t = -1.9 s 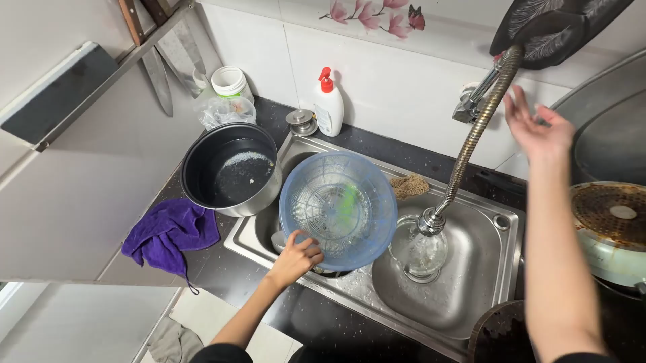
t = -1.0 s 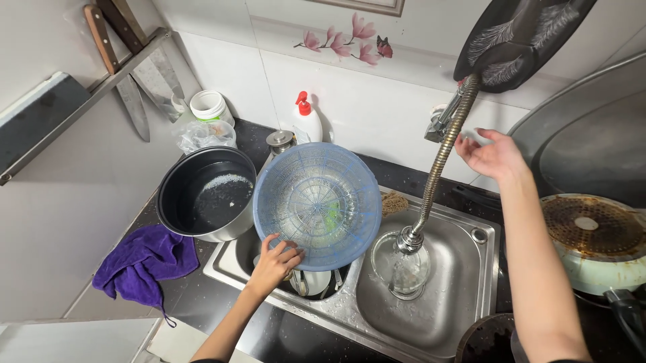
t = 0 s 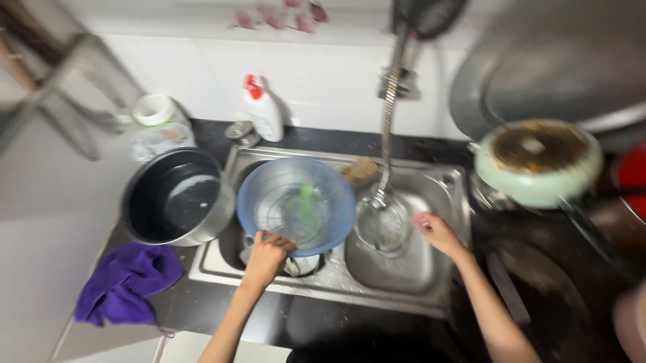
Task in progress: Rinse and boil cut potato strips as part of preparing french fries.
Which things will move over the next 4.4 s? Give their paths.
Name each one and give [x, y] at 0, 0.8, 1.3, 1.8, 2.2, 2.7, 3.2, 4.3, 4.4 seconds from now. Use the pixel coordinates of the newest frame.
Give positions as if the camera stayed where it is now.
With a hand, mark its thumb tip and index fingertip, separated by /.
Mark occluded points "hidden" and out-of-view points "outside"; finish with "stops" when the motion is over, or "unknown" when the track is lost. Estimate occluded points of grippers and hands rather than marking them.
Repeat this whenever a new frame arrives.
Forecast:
blue plastic colander: [297, 206] [338, 259] [341, 251] stops
left hand: [287, 256]/[292, 250] [305, 318]/[319, 305] [406, 246]/[410, 238] [491, 278]/[480, 270] [569, 355]/[562, 355] [508, 290]/[506, 297] [606, 308]/[585, 303] [624, 316]/[603, 311] [600, 311]/[581, 307]
right hand: [416, 225]/[414, 219] [433, 292]/[425, 289] [472, 258]/[456, 256] [524, 334]/[516, 311] outside outside/[561, 356] outside outside outside

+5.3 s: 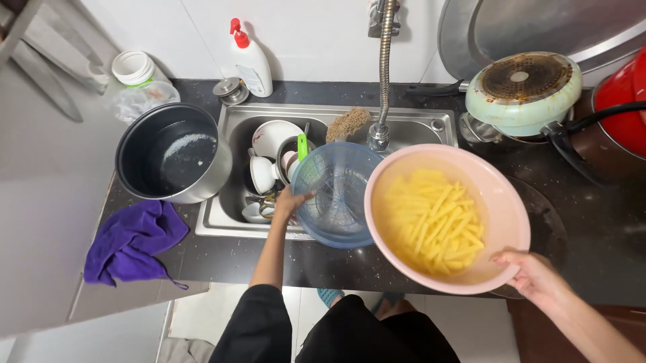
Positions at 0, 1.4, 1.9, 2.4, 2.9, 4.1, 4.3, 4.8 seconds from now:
blue plastic colander: [341, 195] [365, 189] [368, 184] [379, 185] [394, 180] [392, 177] stops
pink plastic basin: [447, 219] [453, 185] [456, 166] [424, 156] [419, 143] [428, 134] [445, 138] [432, 148]
cut potato strips: [432, 222] [429, 192] [433, 176] [406, 163] [386, 166] [383, 177] stops
left hand: [313, 193]/[291, 184] [338, 187]/[343, 190] [341, 174]/[344, 176] [346, 177]/[348, 178] [353, 175]/[355, 175] [347, 173]/[351, 175] stops
right hand: [502, 258]/[496, 258] [511, 194]/[510, 194] [510, 164]/[513, 161] [466, 134]/[473, 135] [452, 149]/[440, 121] [477, 167]/[463, 147] [506, 163]/[496, 132] [479, 177]/[459, 161]

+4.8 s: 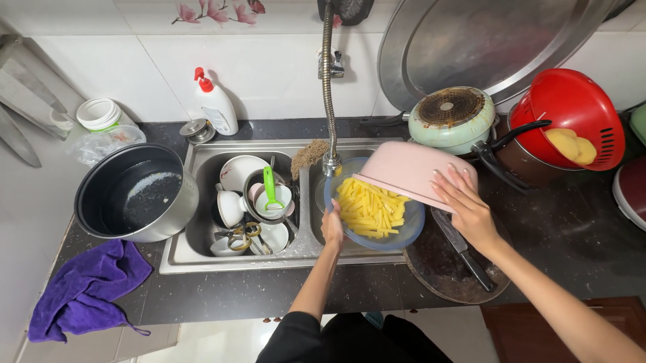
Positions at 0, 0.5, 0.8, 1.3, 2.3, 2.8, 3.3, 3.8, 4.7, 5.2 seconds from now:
blue plastic colander: [374, 204] [359, 215] [334, 219] [275, 215] [251, 187] [276, 184] [267, 191] [278, 180] [248, 178] [250, 169]
pink plastic basin: [416, 175] [454, 179] [475, 178] [411, 204] [402, 223] [397, 221] [395, 228] [407, 228] [318, 243] [332, 248]
cut potato strips: [369, 207] [359, 214] [338, 217] [277, 216] [247, 185] [272, 195] [266, 196] [279, 185] [252, 192] [247, 182]
left hand: [333, 201]/[334, 204] [316, 209]/[322, 215] [286, 214]/[292, 216] [229, 223]/[238, 226] [233, 228]/[240, 219] [262, 224]/[257, 219] [251, 231]/[250, 229] [254, 224]/[253, 221] [218, 222]/[220, 219] [199, 185]/[206, 190]
right hand: [457, 199]/[440, 186] [504, 202]/[512, 172] [513, 212]/[526, 194] [454, 230]/[462, 213] [440, 245]/[447, 227] [435, 248]/[445, 230] [432, 257]/[441, 242] [440, 259]/[448, 242] [359, 239]/[360, 233] [307, 163]/[316, 159]

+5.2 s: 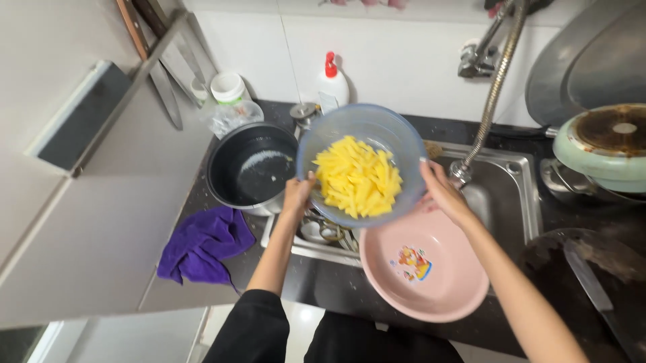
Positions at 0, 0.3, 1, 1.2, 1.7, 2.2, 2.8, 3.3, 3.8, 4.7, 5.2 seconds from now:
blue plastic colander: [361, 165] [370, 154] [365, 137] [363, 137] [355, 140] [364, 127] [366, 130] [374, 117] [363, 143] stops
cut potato strips: [356, 177] [362, 161] [357, 139] [357, 144] [351, 133] [362, 131] [364, 132] [370, 113] [358, 147] [361, 139] [361, 142]
left hand: [311, 173]/[314, 179] [311, 151]/[311, 147] [305, 134]/[311, 132] [309, 135]/[314, 135] [303, 130]/[305, 126] [307, 126]/[312, 128] [313, 127]/[314, 123] [313, 122]/[314, 116] [311, 133]/[312, 131] stops
right hand: [426, 169]/[430, 165] [418, 158]/[430, 143] [413, 146]/[423, 131] [412, 141]/[424, 124] [404, 149]/[408, 139] [411, 139]/[421, 125] [416, 136]/[429, 119] [422, 132]/[442, 115] [412, 148]/[424, 132] stops

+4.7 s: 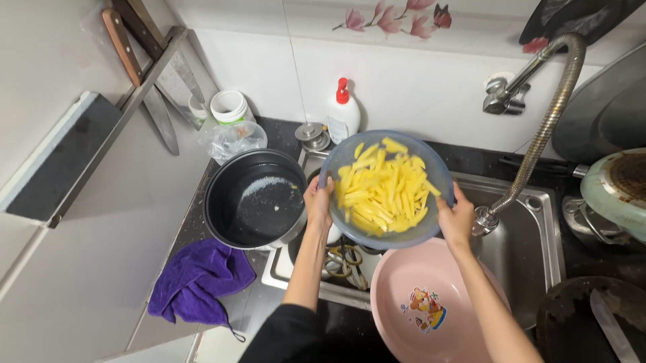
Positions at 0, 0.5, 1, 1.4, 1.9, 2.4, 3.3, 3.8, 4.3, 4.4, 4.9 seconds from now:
cut potato strips: [384, 189] [383, 191] [379, 183] [389, 167] [377, 195] [375, 188] [385, 192] [383, 187] [389, 165] [383, 172] [389, 183]
right hand: [439, 199]/[451, 182] [439, 202]/[453, 185] [441, 196]/[455, 178] [451, 200]/[471, 181] [441, 208]/[458, 189] [439, 193]/[455, 173] [451, 199]/[470, 176] [449, 207]/[470, 182] [455, 202]/[477, 177] [444, 200]/[462, 178] [449, 198]/[468, 175]

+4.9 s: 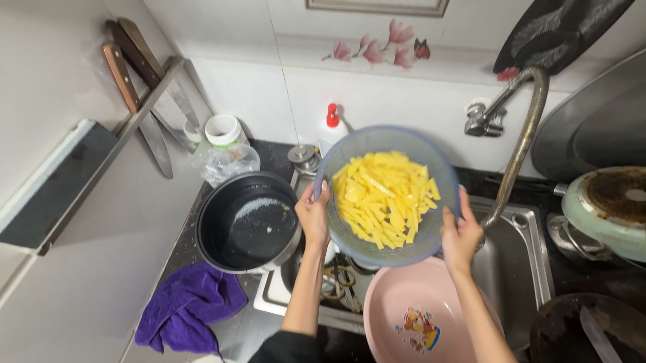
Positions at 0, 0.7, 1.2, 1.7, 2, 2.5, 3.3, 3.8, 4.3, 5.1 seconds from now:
blue plastic colander: [388, 196] [396, 183] [390, 191] [396, 198] [388, 209] [389, 215] [385, 208] [383, 207] [390, 200] [383, 216]
cut potato strips: [385, 198] [391, 178] [387, 202] [389, 208] [383, 220] [383, 219] [379, 213] [381, 208] [387, 196] [386, 192]
left hand: [326, 187]/[326, 182] [329, 177]/[330, 171] [331, 172]/[333, 170] [332, 186]/[334, 183] [330, 192]/[332, 190] [331, 202]/[332, 196] [330, 194]/[332, 192] [325, 200]/[329, 196] [326, 199]/[327, 191] [325, 209]/[326, 201]
right hand: [442, 211]/[459, 190] [451, 208]/[471, 184] [448, 203]/[462, 183] [452, 211]/[468, 188] [446, 217]/[459, 196] [443, 224]/[457, 203] [440, 222]/[454, 202] [438, 221]/[454, 200] [445, 223]/[466, 201] [438, 229]/[457, 208]

